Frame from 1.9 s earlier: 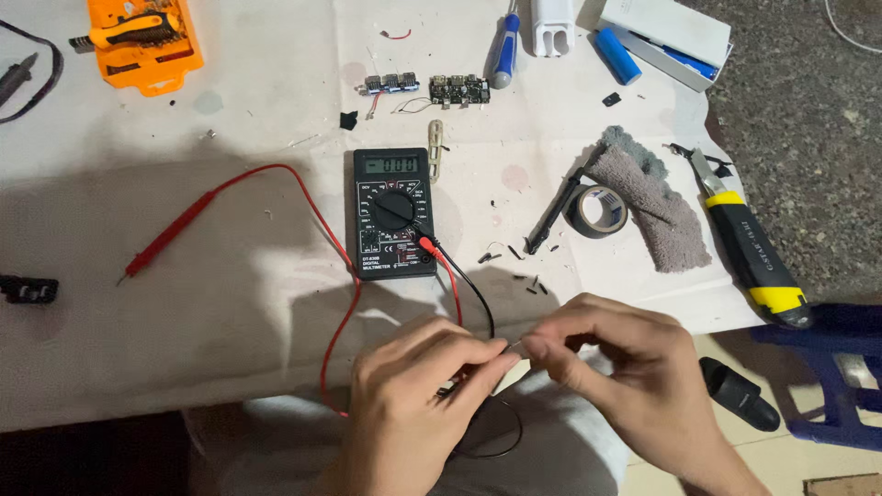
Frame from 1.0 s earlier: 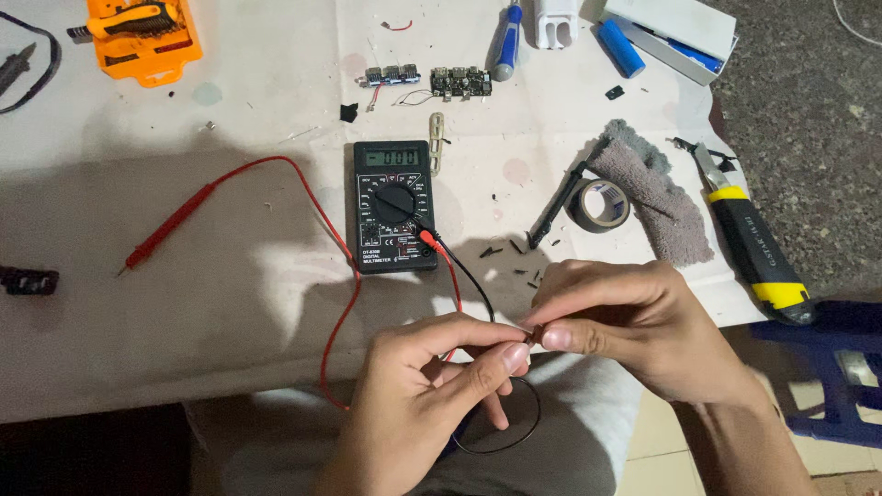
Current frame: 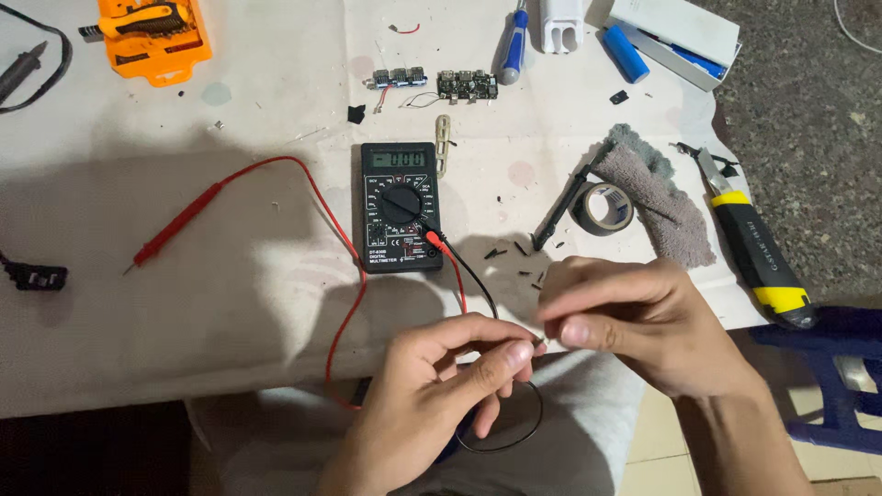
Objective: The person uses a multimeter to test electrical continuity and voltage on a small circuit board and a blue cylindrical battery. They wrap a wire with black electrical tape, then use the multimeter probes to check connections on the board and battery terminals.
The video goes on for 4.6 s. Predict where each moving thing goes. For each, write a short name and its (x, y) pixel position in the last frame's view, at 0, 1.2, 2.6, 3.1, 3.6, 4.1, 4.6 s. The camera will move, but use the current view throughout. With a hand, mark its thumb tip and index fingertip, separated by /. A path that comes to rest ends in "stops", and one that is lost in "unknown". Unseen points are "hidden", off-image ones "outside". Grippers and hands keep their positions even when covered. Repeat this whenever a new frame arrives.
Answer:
black multimeter probe: (562, 205) (562, 205) (562, 205) (550, 219) (539, 231) (470, 86) (463, 71)
black multimeter lead wire: (531, 386) (522, 388) (495, 377) (470, 361) (411, 326) (380, 254) (375, 170)
left hand: (511, 354)/(528, 351) (506, 291)/(498, 273) (474, 259)/(464, 232) (452, 211)/(441, 192) (393, 160)/(382, 151) (419, 87)/(413, 69) (437, 88)/(428, 63)
right hand: (568, 334)/(549, 320) (534, 287)/(526, 269) (498, 242)/(488, 250) (499, 219)/(489, 212) (553, 254)/(542, 224) (466, 118)/(449, 103) (478, 115)/(464, 94)

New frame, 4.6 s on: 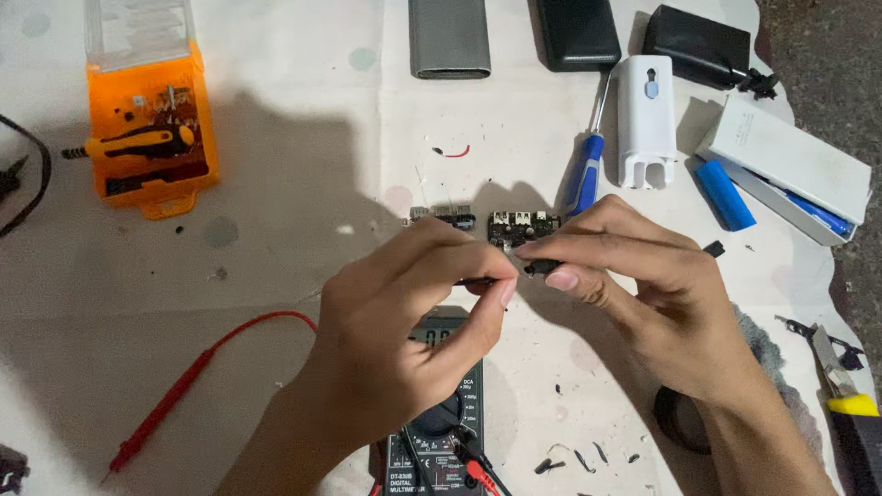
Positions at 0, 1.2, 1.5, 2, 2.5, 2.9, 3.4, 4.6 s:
black multimeter probe: (549, 267) (545, 285) (552, 275) (545, 279) (548, 282) (542, 284) (548, 276) (562, 271)
black multimeter lead wire: (415, 455) (424, 485) (428, 473) (418, 484) (424, 448) (416, 460) (490, 271) (462, 400)
left hand: (508, 293)/(501, 269) (512, 307)/(512, 279) (481, 302)/(509, 255) (487, 308)/(496, 271) (499, 305)/(488, 216) (482, 291)/(482, 273) (472, 279)/(483, 268) (483, 290)/(491, 264)
right hand: (556, 285)/(537, 256) (555, 289)/(543, 250) (563, 280)/(553, 245) (556, 285)/(552, 252) (560, 286)/(555, 255) (550, 290)/(546, 253) (558, 280)/(554, 251) (568, 273)/(556, 246)

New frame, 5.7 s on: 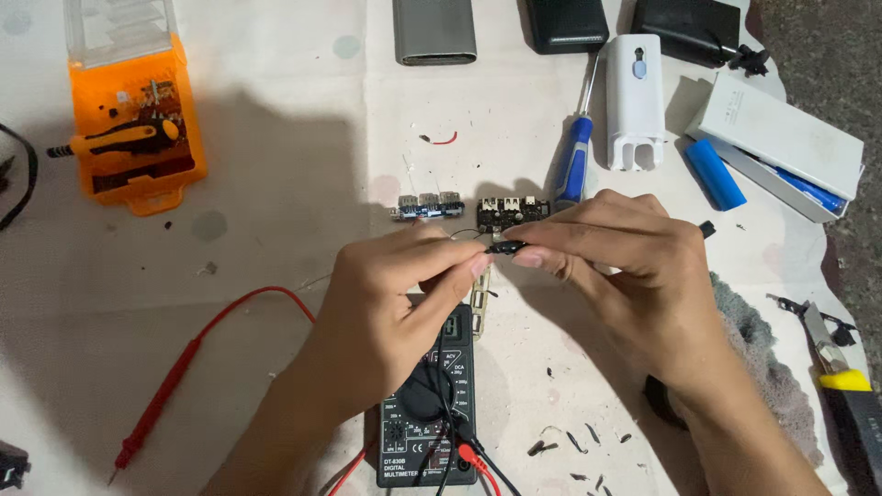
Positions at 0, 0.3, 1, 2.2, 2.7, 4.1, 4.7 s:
black multimeter probe: (513, 248) (509, 246) (507, 258) (533, 196) (571, 191) (544, 161) (532, 159)
black multimeter lead wire: (444, 393) (445, 396) (440, 401) (428, 398) (459, 414) (456, 389) (438, 399)
roll of black electrical tape: (661, 400) (661, 400) (661, 400) (661, 400) (550, 332) (525, 261) (517, 265)
left hand: (476, 271)/(479, 251) (479, 268)/(482, 252) (483, 270)/(487, 252) (456, 248)/(469, 256) (472, 257)/(500, 250) (483, 257)/(487, 228) (487, 255)/(491, 232)
right hand: (536, 261)/(521, 239) (521, 271)/(513, 238) (521, 283)/(513, 243) (809, 348)/(812, 329) (562, 366)/(563, 338) (536, 279)/(521, 253) (521, 289)/(511, 256)

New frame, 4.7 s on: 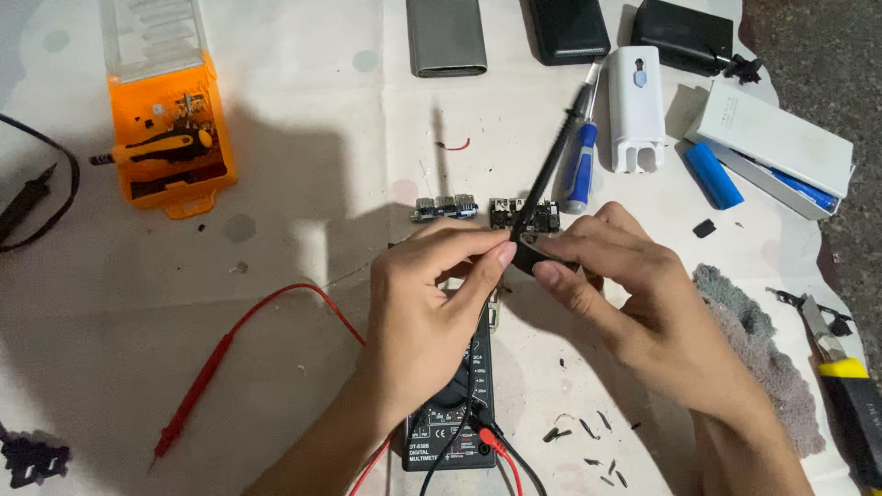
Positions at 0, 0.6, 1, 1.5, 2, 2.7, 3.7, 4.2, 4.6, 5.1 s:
black multimeter probe: (551, 163) (541, 145) (490, 154) (552, 172) (499, 177) (593, 208) (639, 298) (568, 309) (574, 282) (582, 246)
black multimeter lead wire: (470, 386) (467, 387) (487, 381) (415, 458) (434, 389) (404, 443) (403, 451) (393, 472) (399, 488) (400, 485)
roll of black electrical tape: (543, 256) (538, 239) (539, 234) (532, 237) (530, 234) (522, 230) (541, 304) (523, 267) (536, 250) (537, 232)
left hand: (511, 251)/(514, 231) (495, 249)/(495, 234) (516, 265)/(500, 239) (488, 246)/(495, 213) (485, 248)/(480, 230) (501, 255)/(497, 239) (517, 307)/(522, 283) (535, 323)/(534, 300) (523, 298)/(512, 288) (523, 297)/(504, 284)
right hand: (542, 283)/(530, 253) (543, 277)/(538, 251) (537, 275)/(534, 244) (520, 277)/(520, 242) (517, 275)/(517, 241) (538, 283)/(525, 243) (659, 178)/(555, 253) (543, 277)/(520, 251) (564, 270)/(557, 208) (559, 267)/(562, 189)

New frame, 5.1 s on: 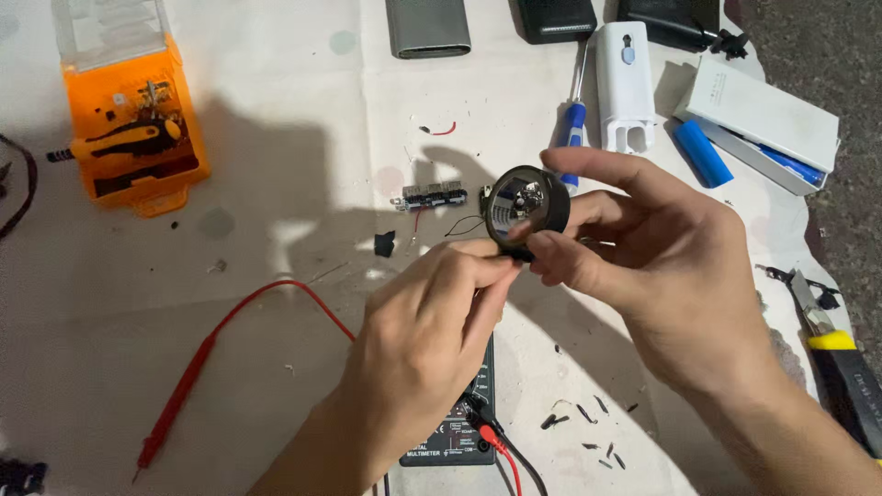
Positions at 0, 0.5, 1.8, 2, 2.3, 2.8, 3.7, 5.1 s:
black multimeter probe: (575, 226) (584, 183) (554, 151) (560, 152) (555, 155) (626, 265) (587, 278) (533, 163)
black multimeter lead wire: (386, 485) (394, 491) (376, 447) (377, 449) (379, 448) (376, 457) (380, 482) (378, 453)
roll of black electrical tape: (526, 211) (541, 226) (535, 252) (537, 241) (529, 242) (505, 307) (533, 209) (534, 258)
left hand: (512, 281)/(492, 268) (488, 249)/(472, 198) (486, 235)/(502, 230) (492, 237)/(504, 230) (501, 253)/(498, 224) (518, 279)/(518, 252) (516, 287)/(520, 258) (485, 245)/(485, 218)
right hand: (550, 248)/(553, 164) (542, 292)/(559, 214) (543, 265)/(527, 243) (554, 271)/(535, 224) (537, 279)/(526, 228) (583, 294)/(527, 280) (557, 225)/(544, 214) (491, 277)/(532, 231)

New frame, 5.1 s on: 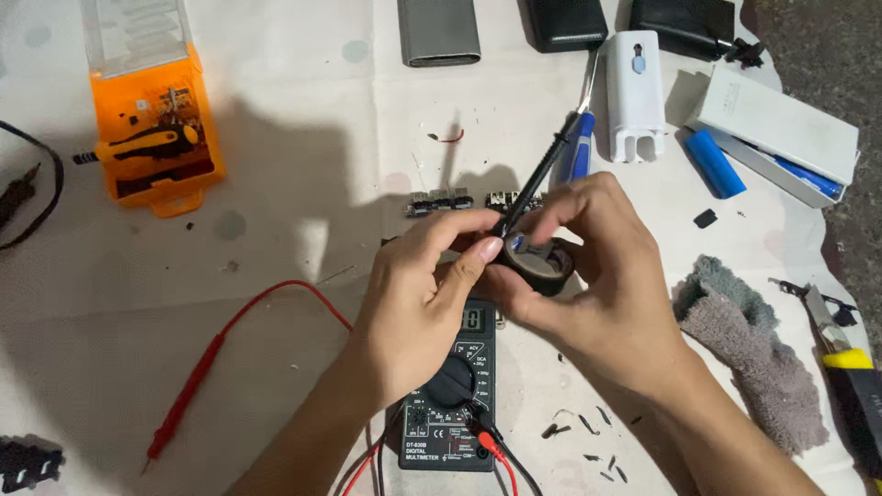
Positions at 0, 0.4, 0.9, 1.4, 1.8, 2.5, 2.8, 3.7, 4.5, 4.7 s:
black multimeter probe: (539, 172) (528, 178) (564, 185) (550, 145) (551, 137) (442, 61) (465, 99) (647, 170) stops
black multimeter lead wire: (382, 448) (365, 465) (389, 469) (413, 472) (423, 471) (359, 400) (359, 434) (695, 385) (711, 410) (730, 417)
roll of black electrical tape: (536, 263) (535, 277) (549, 264) (560, 294) (550, 321) (649, 239) (779, 220) (759, 266) stops
red multimeter probe with lead: (185, 395) (185, 395) (185, 395) (185, 395) (185, 395) (185, 395) (185, 395) (185, 395) (45, 397) (242, 264)
left hand: (490, 250)/(492, 224) (504, 276)/(504, 236) (502, 258)/(497, 232) (511, 241)/(502, 222) (504, 250)/(491, 232) (425, 166)/(435, 162) (437, 182)/(446, 175) (305, 153)/(324, 147) (116, 358)/(79, 347) (270, 235)/(275, 223)
right hand: (495, 281)/(536, 237) (492, 323)/(531, 225) (517, 275)/(504, 253) (515, 252)/(527, 234) (509, 264)/(523, 253) (607, 218)/(605, 151) (752, 203)/(746, 158) (649, 165)/(632, 147) (643, 160)/(604, 157) (649, 159)/(610, 158)

